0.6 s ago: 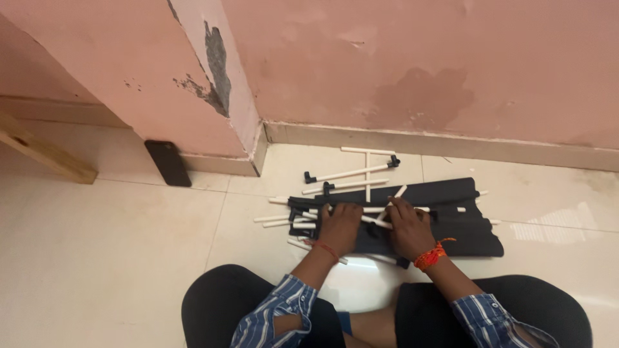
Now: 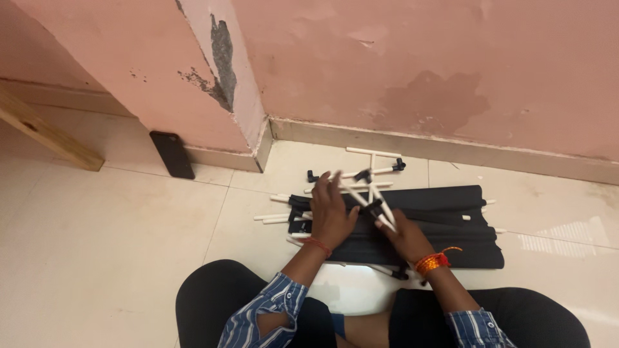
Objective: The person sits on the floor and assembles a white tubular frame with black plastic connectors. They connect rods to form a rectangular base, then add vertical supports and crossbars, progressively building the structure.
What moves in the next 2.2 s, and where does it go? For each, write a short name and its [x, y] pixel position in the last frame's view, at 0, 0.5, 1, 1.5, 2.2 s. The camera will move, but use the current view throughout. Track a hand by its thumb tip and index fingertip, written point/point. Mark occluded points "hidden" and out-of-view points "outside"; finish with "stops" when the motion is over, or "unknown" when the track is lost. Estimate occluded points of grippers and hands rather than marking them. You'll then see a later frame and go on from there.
bunch of white rods with black connectors: [383, 216] [349, 220] [329, 212] [334, 214] [331, 225]
pair of white rods with black connectors: [354, 178] [354, 178] [361, 181] [370, 192] [344, 224]
left hand: [359, 211]/[341, 178] [357, 215]/[365, 221] [335, 198]/[339, 205] [346, 205]/[341, 203] [352, 215]/[340, 204]
right hand: [380, 224]/[387, 222] [357, 245]/[358, 218] [360, 193]/[356, 166] [363, 199]/[370, 191] [363, 239]/[365, 218]

